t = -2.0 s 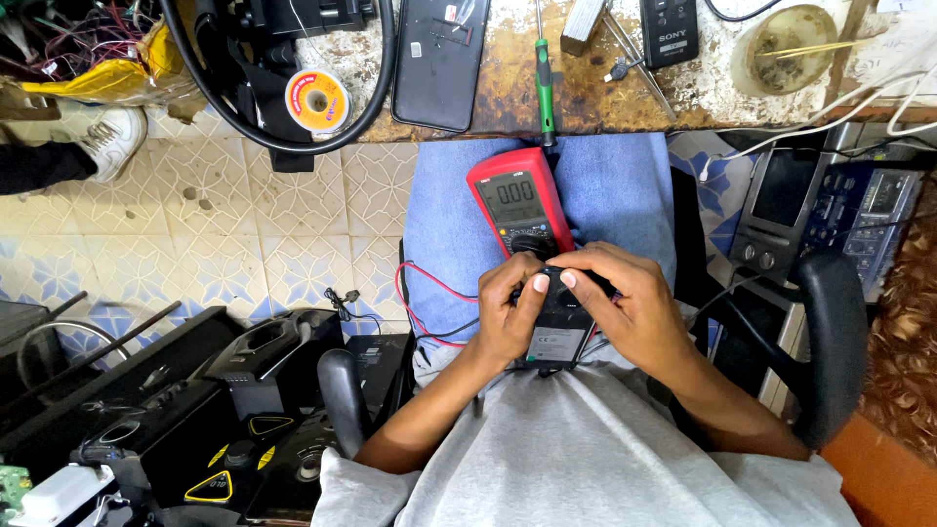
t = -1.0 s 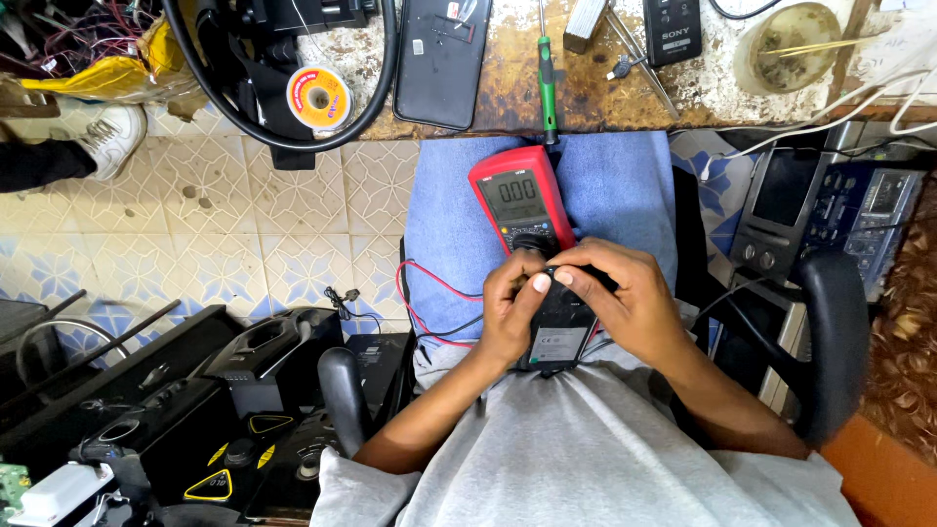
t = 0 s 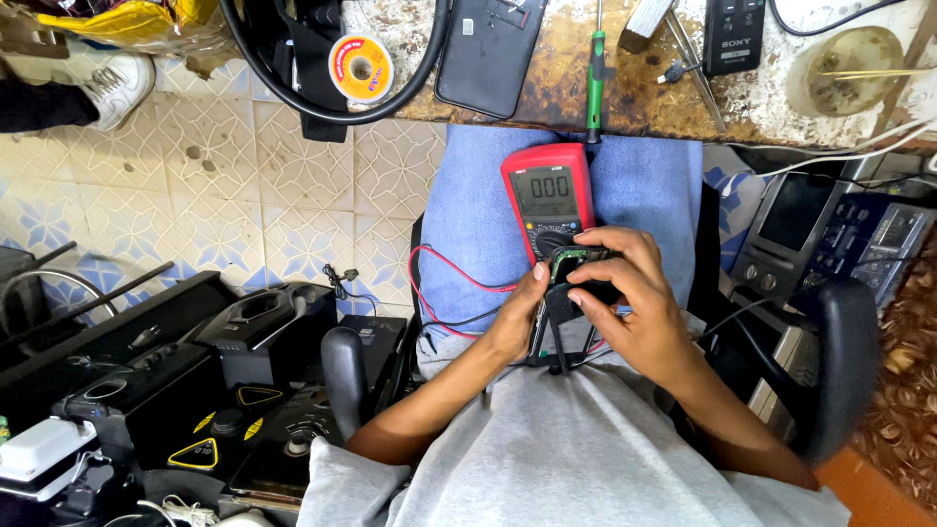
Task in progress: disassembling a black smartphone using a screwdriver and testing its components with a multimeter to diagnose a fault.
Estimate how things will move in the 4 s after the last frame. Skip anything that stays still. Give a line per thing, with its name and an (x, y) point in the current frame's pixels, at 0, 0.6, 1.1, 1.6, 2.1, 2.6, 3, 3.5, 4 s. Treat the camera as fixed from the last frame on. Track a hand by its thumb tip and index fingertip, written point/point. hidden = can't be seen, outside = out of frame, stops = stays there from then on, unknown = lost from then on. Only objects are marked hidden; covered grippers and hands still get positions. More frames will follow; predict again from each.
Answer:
black smartphone: (568, 310) (566, 302) (558, 302) (556, 301) (552, 301) (554, 305) stops
green-handled screwdriver: (596, 70) (596, 70) (603, 242) (616, 280) (611, 284) (611, 296) (597, 300) (616, 299) (629, 276)
left hand: (548, 267)/(583, 253) (527, 259)/(604, 250) (524, 260)/(598, 258) (525, 261)/(595, 259) (521, 261)/(583, 231) stops
right hand: (573, 290)/(573, 278) (580, 124)/(610, 77) (647, 262)/(643, 248) (659, 301)/(657, 286) (647, 303)/(644, 287) (613, 328)/(633, 301) (623, 347)/(619, 320) (631, 335)/(645, 288) (665, 302)/(665, 283)

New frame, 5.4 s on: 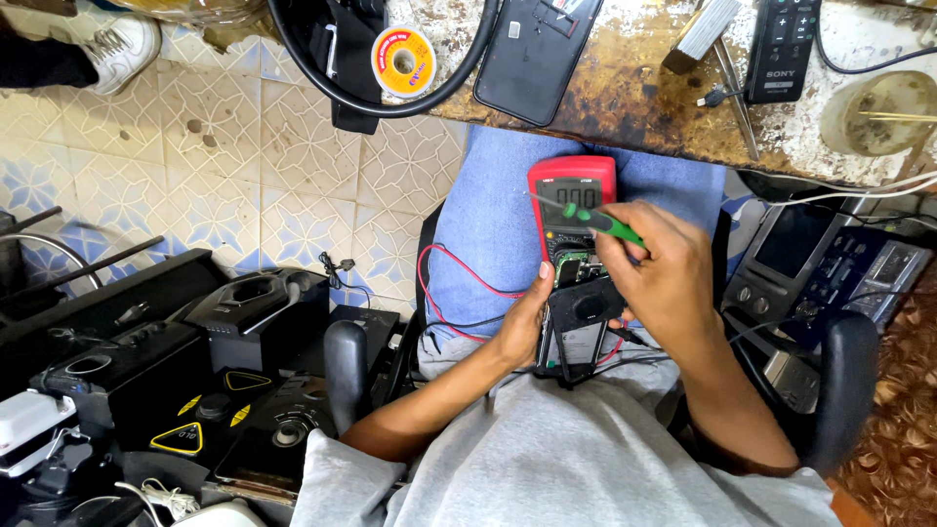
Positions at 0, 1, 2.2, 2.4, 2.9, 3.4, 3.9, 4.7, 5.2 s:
black inner phone frame with camera ring: (586, 307) (585, 303) (602, 284) (604, 282) (619, 276) (636, 269) (639, 268) (585, 282) (583, 281)
green-handled screwdriver: (597, 221) (595, 325) (628, 295) (635, 291) (652, 287) (673, 281) (678, 278) (615, 291) (604, 291)
left hand: (553, 264)/(598, 267) (545, 260)/(600, 267) (553, 264)/(579, 249) (547, 264)/(588, 256) (549, 270)/(589, 255) (537, 259)/(604, 265) (535, 260)/(594, 266) (528, 268)/(594, 267) (572, 299)/(604, 274)
right hand: (601, 228)/(593, 215) (605, 323)/(591, 276) (598, 309)/(601, 247) (600, 305)/(608, 243) (611, 302)/(629, 234) (630, 293)/(660, 229) (632, 292)/(662, 226) (597, 295)/(596, 238) (585, 300)/(582, 239)

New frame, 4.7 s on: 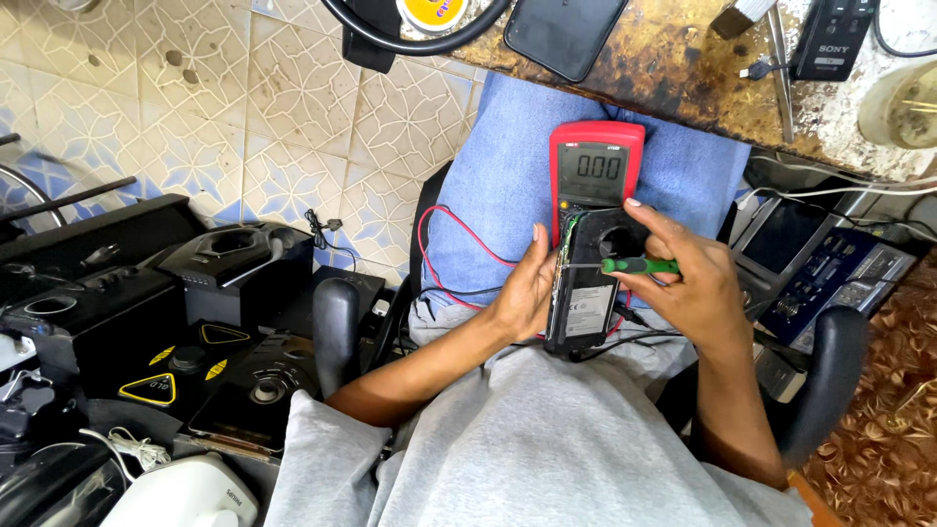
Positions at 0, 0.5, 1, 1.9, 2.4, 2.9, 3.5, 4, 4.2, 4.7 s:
black smartphone: (586, 283) (588, 284) (591, 283) (599, 291) (596, 294) (595, 291) (593, 293) (608, 297) (613, 300) (623, 304)
black inner phone frame with camera ring: (602, 253) (598, 253) (598, 259) (603, 274) (600, 275) (596, 270) (594, 272) (608, 277) (613, 281) (624, 286)
green-handled screwdriver: (632, 265) (625, 264) (656, 238) (676, 235) (672, 233) (671, 238) (659, 252) (681, 241) stops
left hand: (540, 236)/(606, 242) (583, 272)/(614, 249) (595, 276)/(621, 243) (580, 251)/(599, 236) (575, 253)/(589, 246) (559, 243)/(574, 239) (560, 242)/(574, 239) (571, 247)/(579, 249) (577, 250)/(584, 252) (600, 245)/(609, 257)
right hand: (612, 269)/(621, 207) (601, 272)/(609, 207) (629, 237)/(631, 207) (640, 237)/(636, 218) (636, 244)/(631, 240) (643, 254)/(631, 251) (636, 261)/(643, 276) (650, 251)/(651, 259) (653, 254)/(660, 269) (657, 255)/(674, 278)

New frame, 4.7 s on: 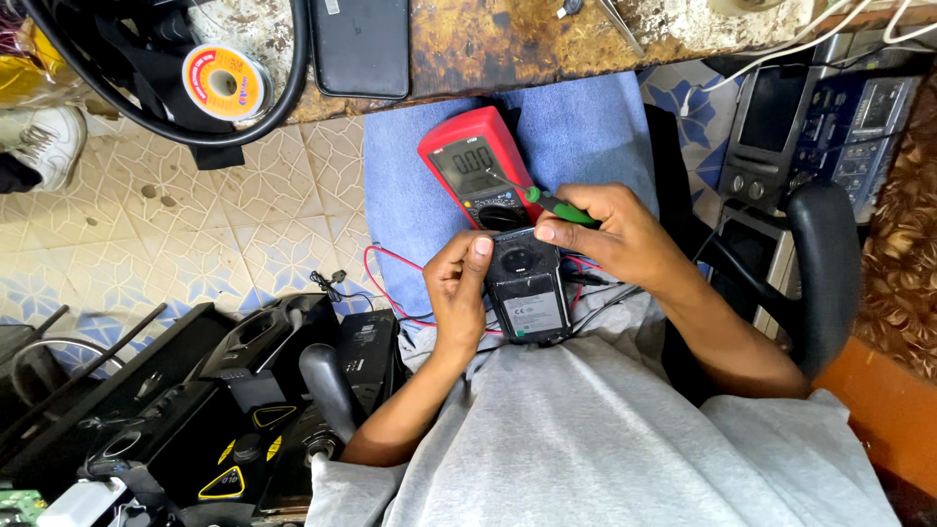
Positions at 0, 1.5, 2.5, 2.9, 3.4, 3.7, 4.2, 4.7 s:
black smartphone: (526, 285) (485, 277) (553, 346) (582, 382) (563, 361) (565, 361) (565, 365) (478, 292)
black inner phone frame with camera ring: (520, 268) (477, 255) hidden hidden hidden hidden hidden (470, 271)
green-handled screwdriver: (556, 206) (557, 212) (624, 201) (632, 198) (621, 199) stops
left hand: (484, 237)/(503, 242) (422, 251)/(503, 221) (574, 412)/(571, 279) (599, 458)/(609, 316) (580, 427)/(590, 293) (582, 429)/(591, 295) (586, 431)/(595, 296) (417, 276)/(482, 201)
right hand: (532, 228)/(559, 243) (579, 220)/(571, 217) (647, 211)/(637, 196) (653, 206)/(644, 193) (646, 207)/(632, 196) (646, 207)/(634, 198) (645, 206)/(634, 197) (639, 204)/(631, 197)

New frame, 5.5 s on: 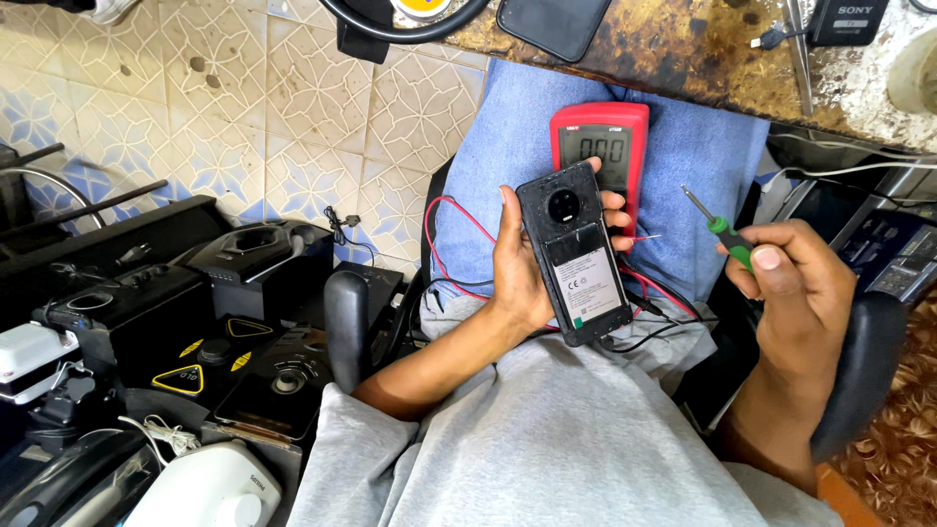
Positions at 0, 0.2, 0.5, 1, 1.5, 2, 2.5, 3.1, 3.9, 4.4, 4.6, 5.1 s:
green-handled screwdriver: (732, 242) (729, 242) (705, 249) (668, 279) (665, 276) (664, 270) (660, 266) (690, 250) (705, 235) stops
left hand: (505, 190)/(597, 165) (502, 187)/(598, 163) (505, 191)/(605, 164) (507, 201)/(613, 167) (509, 205)/(609, 164) (509, 204)/(612, 165) (505, 202)/(612, 166) (541, 218)/(616, 177) (565, 233)/(626, 179) (562, 231)/(624, 181) (572, 239)/(627, 187) (562, 232)/(625, 186)
right hand: (763, 252)/(741, 245) (761, 251)/(737, 244) (741, 260)/(720, 251) (680, 301)/(684, 276) (698, 287)/(681, 263) (701, 277)/(680, 263) (695, 270)/(678, 260) (730, 255)/(711, 247) (741, 240)/(724, 236) (738, 244)/(722, 237) (727, 247)/(718, 237) (728, 247)/(717, 240)

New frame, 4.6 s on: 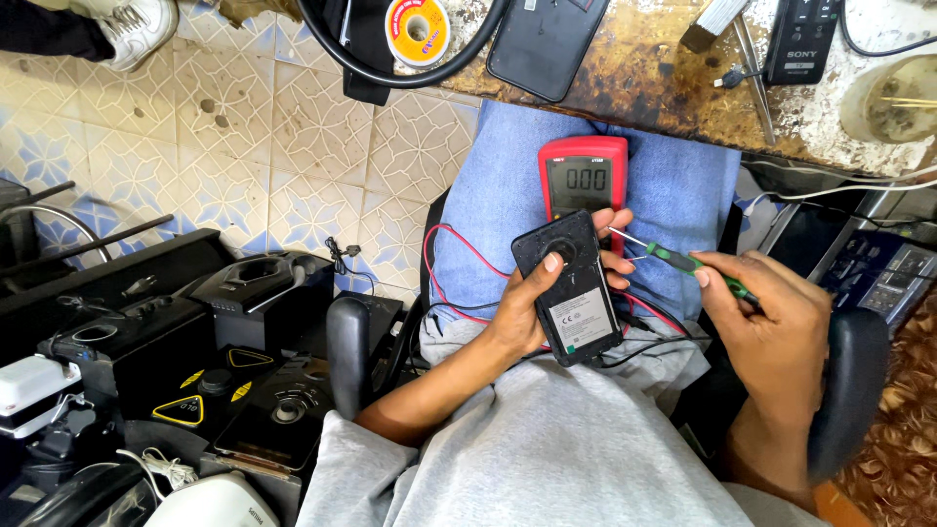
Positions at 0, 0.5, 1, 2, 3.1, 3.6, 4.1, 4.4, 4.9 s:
black smartphone: (568, 288) (569, 288) (569, 287) (574, 293) (578, 302) stops
black inner phone frame with camera ring: (562, 266) (563, 266) (563, 265) (572, 269) (576, 280) stops
green-handled screwdriver: (678, 261) (678, 261) (678, 260) (631, 289) (635, 260) (634, 255) (641, 269) (644, 278) (645, 280)
left hand: (559, 263)/(608, 214) (550, 257)/(607, 214) (549, 257)/(604, 212) (515, 245)/(603, 203) (514, 241)/(619, 213) (518, 241)/(623, 217) (524, 249)/(614, 210) stops
right hand: (703, 267)/(694, 259) (703, 267)/(693, 261) (705, 266)/(695, 260) (666, 309)/(661, 295) (683, 249)/(665, 250) (680, 244)/(662, 244) (688, 260)/(674, 263) (691, 276)/(676, 274) (692, 276)/(676, 273)

